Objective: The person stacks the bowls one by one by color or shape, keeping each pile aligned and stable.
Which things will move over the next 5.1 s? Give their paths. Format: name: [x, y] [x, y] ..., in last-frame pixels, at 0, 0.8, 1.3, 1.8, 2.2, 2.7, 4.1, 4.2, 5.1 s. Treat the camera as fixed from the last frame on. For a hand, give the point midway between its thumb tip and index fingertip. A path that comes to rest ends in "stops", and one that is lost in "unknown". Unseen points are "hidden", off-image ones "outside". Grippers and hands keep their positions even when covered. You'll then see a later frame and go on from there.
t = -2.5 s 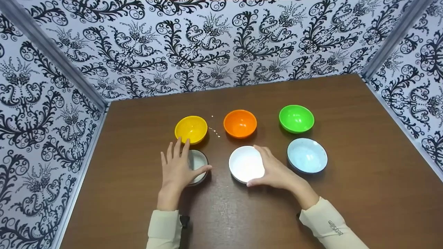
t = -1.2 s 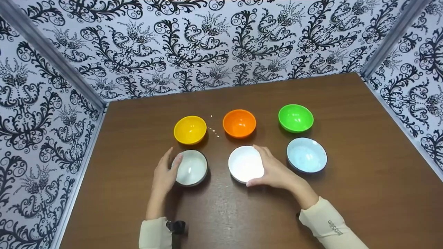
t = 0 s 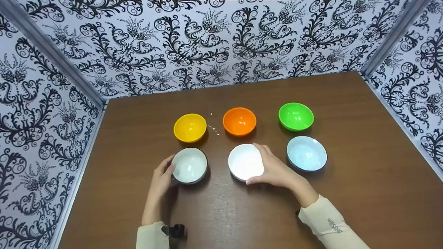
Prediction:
pale gray ceramic bowl with dark rim: [190, 166] [189, 166] [189, 166] [189, 166] [189, 166] [191, 166] [213, 155] [216, 155] [231, 154]
left hand: [175, 162] [174, 163] [174, 163] [174, 163] [174, 165] [176, 165] [197, 153] [199, 152] [215, 150]

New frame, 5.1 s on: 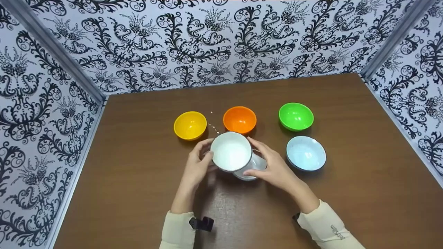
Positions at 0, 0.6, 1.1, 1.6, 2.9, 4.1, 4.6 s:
pale gray ceramic bowl with dark rim: [231, 152] [236, 152] [241, 151] [244, 153] [247, 158] hidden [248, 159]
left hand: [215, 148] [223, 150] [231, 155] [234, 157] [239, 162] unknown
right hand: [246, 157] [250, 156] [253, 156] [257, 158] [259, 162] unknown

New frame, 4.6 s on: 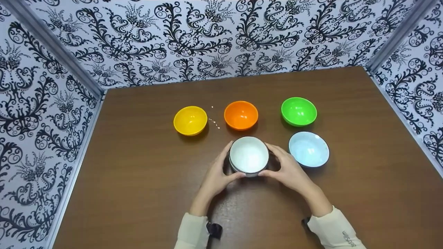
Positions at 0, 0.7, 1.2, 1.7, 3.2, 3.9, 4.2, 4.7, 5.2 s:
left hand: [240, 159] [240, 159] [240, 159] [235, 154] [183, 125] [182, 128] stops

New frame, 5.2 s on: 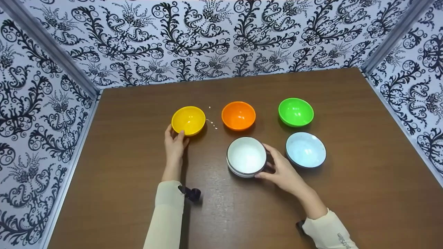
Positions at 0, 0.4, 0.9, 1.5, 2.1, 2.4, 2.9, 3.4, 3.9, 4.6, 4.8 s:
yellow plastic bowl: [188, 121] [188, 121] [188, 122] [190, 123] [197, 119] [201, 118] [210, 118] [217, 121] [224, 127] [234, 136] [236, 138]
left hand: [178, 130] [178, 131] [177, 132] [178, 131] [185, 126] [188, 125] [195, 123] [201, 125] [209, 129] [216, 136] [219, 137]

